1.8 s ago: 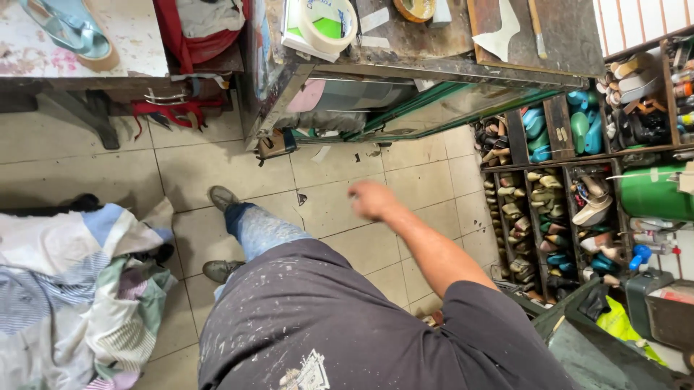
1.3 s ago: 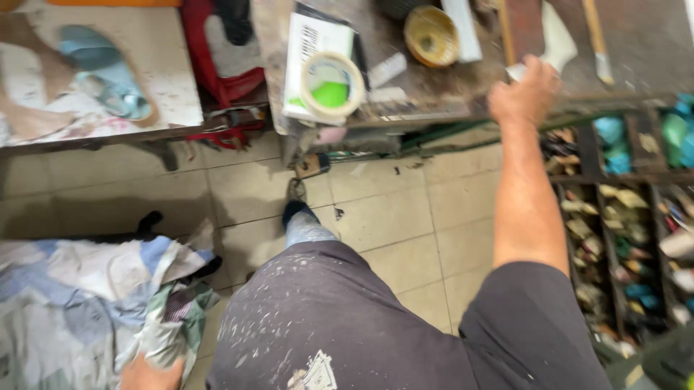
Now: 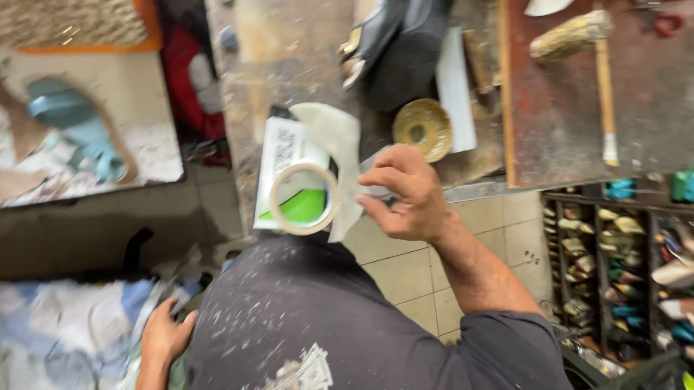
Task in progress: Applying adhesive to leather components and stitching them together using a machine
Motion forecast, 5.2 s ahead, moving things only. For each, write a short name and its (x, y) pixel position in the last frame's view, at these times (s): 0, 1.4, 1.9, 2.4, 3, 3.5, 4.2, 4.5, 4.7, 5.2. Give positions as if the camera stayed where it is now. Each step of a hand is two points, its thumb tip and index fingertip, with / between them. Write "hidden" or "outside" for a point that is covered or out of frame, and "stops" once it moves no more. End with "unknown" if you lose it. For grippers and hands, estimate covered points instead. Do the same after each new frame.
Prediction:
cloth-covered chair: (76, 336) (56, 378) outside (6, 387) outside stops
curved white pattern piece: (548, 5) (424, 1) hidden hidden hidden hidden hidden hidden hidden hidden
light blue platform sandal: (81, 130) (81, 130) (81, 130) (81, 130) (81, 130) (78, 127) (109, 106) stops
left hand: (195, 313)/(176, 300) (186, 350)/(169, 339) (158, 369)/(148, 354) outside/(136, 386) (17, 297)/(13, 287) outside (13, 268)/outside (19, 270)/outside (26, 266)/outside (9, 253)/outside
right hand: (361, 193)/(367, 181) (436, 40)/(440, 15) (268, 256)/(241, 225) (209, 277)/(199, 266) (146, 219)/(145, 204) (75, 175)/(69, 145) (106, 212)/(110, 203) (25, 268)/(24, 259) outside outside

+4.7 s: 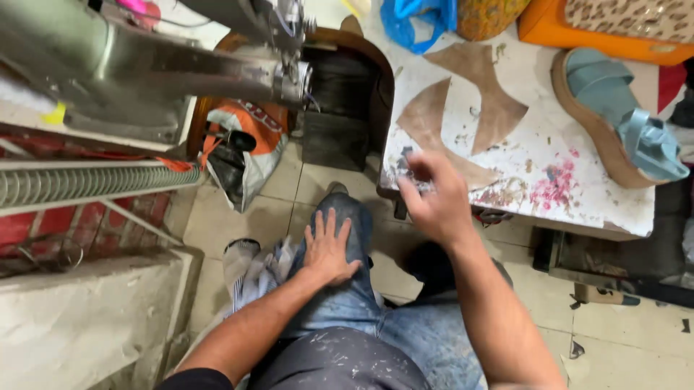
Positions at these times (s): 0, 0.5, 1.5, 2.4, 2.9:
rectangular metal plate: outside outside (308, 16) (437, 65) (509, 72)
left hand: (358, 267)/(347, 222) (350, 246)/(339, 210) (343, 243)/(331, 206) (397, 89)/(387, 65) (358, 65)/(356, 60)
right hand: (397, 177)/(408, 161) (319, 16)/outside (343, 58)/(336, 9) (440, 119)/(454, 80) (575, 68)/(486, 45)

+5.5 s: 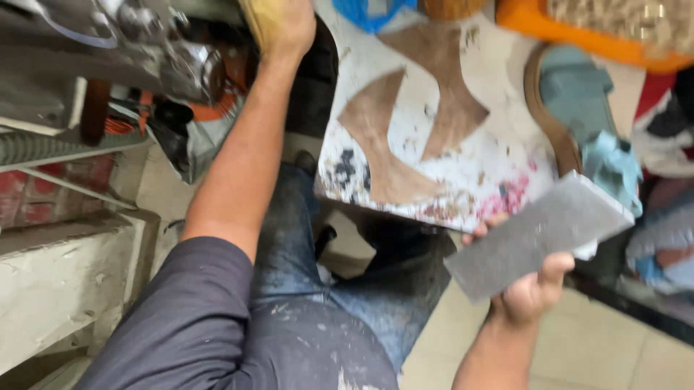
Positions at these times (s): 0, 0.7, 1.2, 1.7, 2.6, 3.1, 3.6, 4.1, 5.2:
rectangular metal plate: (539, 236) (509, 291) (505, 290) (508, 299) (391, 189) (398, 179) stops
curved tan leather piece: (380, 146) (380, 146) (380, 146) (380, 146) (183, 203) (188, 217) (255, 166) (404, 151) (404, 164)
curved tan leather piece: (450, 87) (450, 87) (450, 87) (450, 87) (450, 87) (446, 41) (477, 132) stops
small dark wooden drawer: hidden hidden hidden hidden hidden hidden hidden (488, 236) (485, 258)
right hand: (569, 261)/(516, 214) (500, 301)/(511, 254) (489, 305)/(500, 255) (479, 321)/(514, 274) (404, 224)/(398, 186) (484, 98)/(488, 81) (534, 199)/(538, 176) (481, 249)/(499, 239) (506, 290)/(517, 284)

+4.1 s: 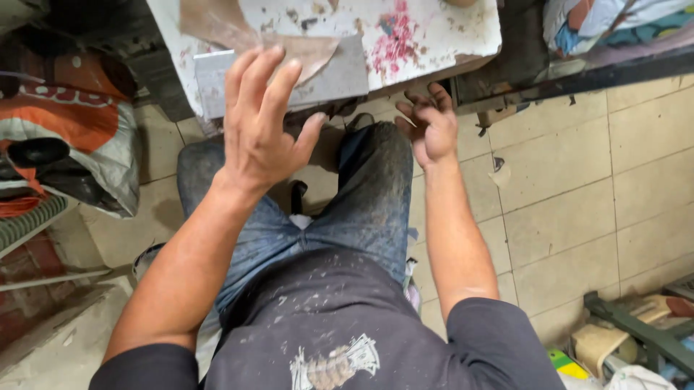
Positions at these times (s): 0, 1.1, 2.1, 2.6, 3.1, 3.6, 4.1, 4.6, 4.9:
curved tan leather piece: (260, 41) (270, 55) stops
small dark wooden drawer: (418, 95) (419, 114) stops
purple-handled metal tool: hidden hidden hidden (464, 118) (442, 127) (421, 146) (421, 116) (435, 158) (450, 167)
short white strip: hidden hidden hidden (476, 102) (436, 108) (451, 111) (426, 130) (448, 148) hidden
left hand: (322, 105)/(294, 64) (247, 221)/(227, 210) (227, 208)/(209, 196) (229, 214)/(213, 204) (349, 193)/(353, 174) (420, 148)/(423, 140) (416, 108)/(422, 100) (435, 200)/(451, 189) (424, 214)/(440, 202)
right hand: (417, 110)/(429, 91) (451, 131)/(457, 120) (426, 131)/(456, 89) (478, 135)/(488, 122) (438, 142)/(459, 128) (467, 128)/(464, 120) (460, 108)/(453, 106) (481, 140)/(456, 140) (487, 144)/(437, 134)

